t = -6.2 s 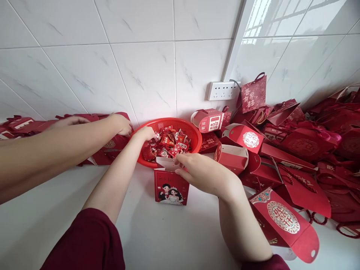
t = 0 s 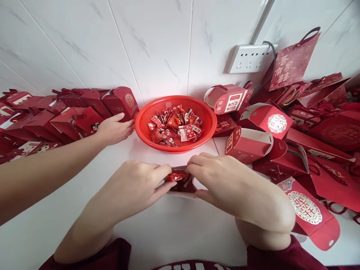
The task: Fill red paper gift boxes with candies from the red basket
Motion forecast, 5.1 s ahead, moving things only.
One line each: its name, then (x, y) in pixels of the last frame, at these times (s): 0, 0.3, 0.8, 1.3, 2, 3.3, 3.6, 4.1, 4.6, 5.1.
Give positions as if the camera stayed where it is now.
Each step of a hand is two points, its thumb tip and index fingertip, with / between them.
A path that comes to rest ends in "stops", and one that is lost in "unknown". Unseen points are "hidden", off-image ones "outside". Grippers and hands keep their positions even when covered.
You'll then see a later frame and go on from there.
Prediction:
red gift box with couple picture: (181, 182) (180, 177) (183, 179) (180, 181) (180, 184) (192, 179) (173, 180) (148, 145) (133, 124) (124, 110)
left hand: (171, 179)/(158, 186) (172, 169)/(159, 177) (174, 173)/(175, 161) (174, 173)/(175, 175) (180, 172)/(171, 181) (95, 181)/(111, 183) (165, 169)/(149, 177) unknown
right hand: (195, 181)/(193, 182) (198, 178)/(193, 177) (196, 166)/(187, 152) (194, 167)/(187, 164) (195, 175)/(188, 170) (205, 163)/(201, 165) (203, 166)/(201, 155) (196, 172)/(192, 168) (197, 169)/(192, 167) (198, 167)/(192, 164)

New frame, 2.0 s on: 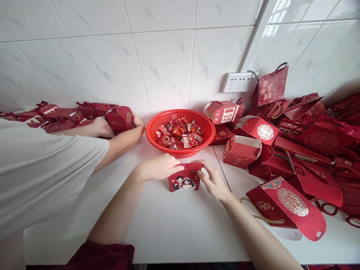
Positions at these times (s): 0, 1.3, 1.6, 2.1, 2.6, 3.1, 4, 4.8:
red gift box with couple picture: (184, 177) (194, 173) (179, 172) (158, 147) (145, 131) (136, 120) stops
red gift box with rounded flaps: (242, 151) (242, 151) (242, 151) (242, 151) (242, 151) (242, 151) (196, 178) (181, 184)
left hand: (184, 167)/(177, 175) (120, 168)/(127, 176) (173, 163)/(159, 169) unknown
right hand: (197, 169)/(191, 166) (205, 160)/(202, 163) (203, 162)/(202, 154) (198, 169)/(194, 165) (199, 167)/(194, 165) (199, 165)/(194, 162) (216, 183)/(203, 191) (199, 193)/(189, 194)

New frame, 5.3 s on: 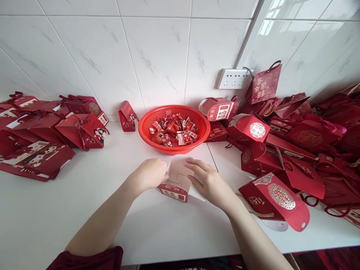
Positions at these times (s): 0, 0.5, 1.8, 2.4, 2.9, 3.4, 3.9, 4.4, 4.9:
red gift box with rounded flaps: (177, 182) (181, 182) (184, 183) (183, 179) (179, 180) (175, 181) (174, 181) (175, 176) (175, 182)
red and orange snack packet: hidden hidden hidden hidden hidden hidden hidden (174, 128) (172, 179)
left hand: (165, 173)/(159, 180) (199, 197)/(190, 192) (197, 209)/(181, 203) (173, 153)/(172, 156) (161, 166)/(152, 165) (164, 161)/(151, 165) (160, 161)/(149, 165) (158, 163)/(153, 163) (159, 166)/(158, 166)
right hand: (191, 176)/(183, 168) (194, 166)/(181, 161) (184, 166)/(189, 168) (183, 130)/(180, 133) unknown

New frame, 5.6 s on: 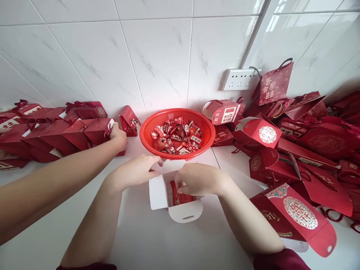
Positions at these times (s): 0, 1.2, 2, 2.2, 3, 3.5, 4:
red gift box with rounded flaps: (179, 192) (179, 189) (181, 194) (184, 201) (181, 204) (185, 198) (185, 197)
red patterned candy packet: hidden (165, 124) (183, 209) (183, 209) hidden hidden hidden
left hand: (160, 174)/(164, 170) (171, 128)/(168, 126) unknown
right hand: (186, 187)/(187, 195) (195, 156)/(198, 162) (200, 171)/(193, 174) (215, 173)/(202, 174) (190, 197)/(184, 178) (198, 187)/(188, 184) (199, 217)/(186, 191)

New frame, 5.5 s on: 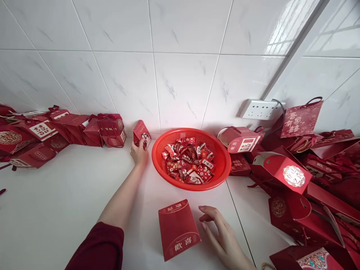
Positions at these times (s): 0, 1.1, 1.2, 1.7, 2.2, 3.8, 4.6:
red gift box with couple picture: (141, 135) (127, 136) stops
red gift box with rounded flaps: (179, 229) (146, 200) (132, 185) (143, 137) (143, 135) (142, 141) (142, 141)
red gift box with cord handle: (282, 172) (282, 172) (282, 172) (282, 172) (282, 172) (222, 224) (180, 225)
left hand: (146, 147)/(142, 139) (146, 215)/(139, 195) (139, 195)/(129, 181) (151, 142)/(145, 133) (152, 150)/(142, 138) (152, 156)/(156, 151) (169, 206)/(166, 210)
right hand: (207, 224)/(201, 211) (189, 243)/(183, 225) (189, 243)/(182, 227) (189, 241)/(181, 226) (191, 238)/(183, 225) (263, 207)/(258, 217) (189, 204)/(194, 214)

